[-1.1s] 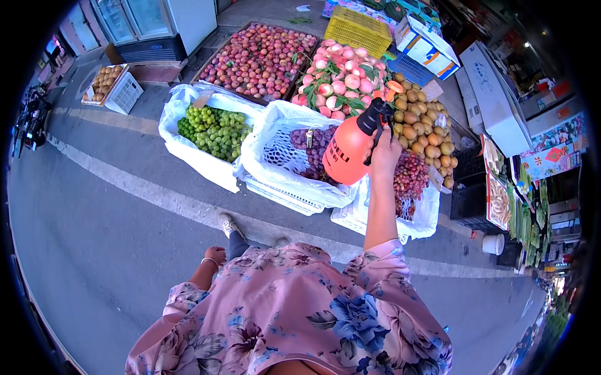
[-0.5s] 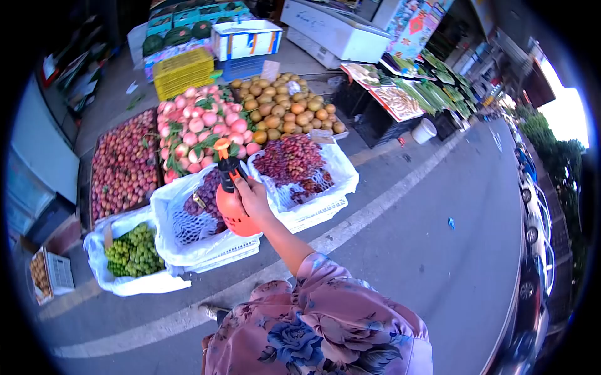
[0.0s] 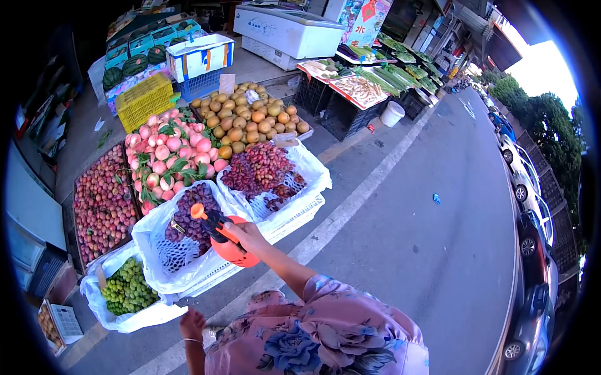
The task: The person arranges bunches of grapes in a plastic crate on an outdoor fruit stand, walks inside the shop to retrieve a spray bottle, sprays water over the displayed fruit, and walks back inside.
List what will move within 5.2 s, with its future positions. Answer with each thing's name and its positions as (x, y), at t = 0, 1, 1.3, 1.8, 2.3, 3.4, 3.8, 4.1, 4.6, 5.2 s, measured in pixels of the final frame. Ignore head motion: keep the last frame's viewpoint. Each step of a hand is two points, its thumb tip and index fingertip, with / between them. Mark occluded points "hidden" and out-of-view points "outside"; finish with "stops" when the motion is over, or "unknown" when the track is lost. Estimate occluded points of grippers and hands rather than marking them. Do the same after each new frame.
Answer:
orange pump spray bottle: (231, 241) (230, 306) (225, 310) (224, 298) (213, 340) outside hidden hidden hidden hidden
left hand: (190, 310)/(193, 309) (219, 303)/(219, 297) (213, 305)/(213, 304) (218, 311)/(218, 309) (210, 362)/(207, 357) outside outside outside unknown
right hand: (228, 224)/(232, 242) (219, 293)/(225, 291) (214, 303)/(216, 305) (222, 315)/(223, 313) (209, 336)/(211, 336) outside unknown

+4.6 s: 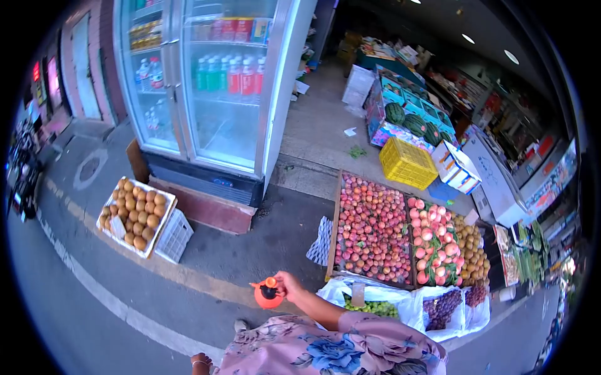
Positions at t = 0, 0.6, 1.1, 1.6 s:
orange pump spray bottle: (269, 293) (302, 181) (337, 119) (351, 107)
left hand: (211, 357)/(210, 357) (248, 232)/(249, 234) (296, 160)/(295, 162) (315, 107)/(315, 108)
right hand: (275, 277)/(275, 282) (311, 172)/(307, 173) (352, 115)/(348, 116) (359, 108)/(357, 109)

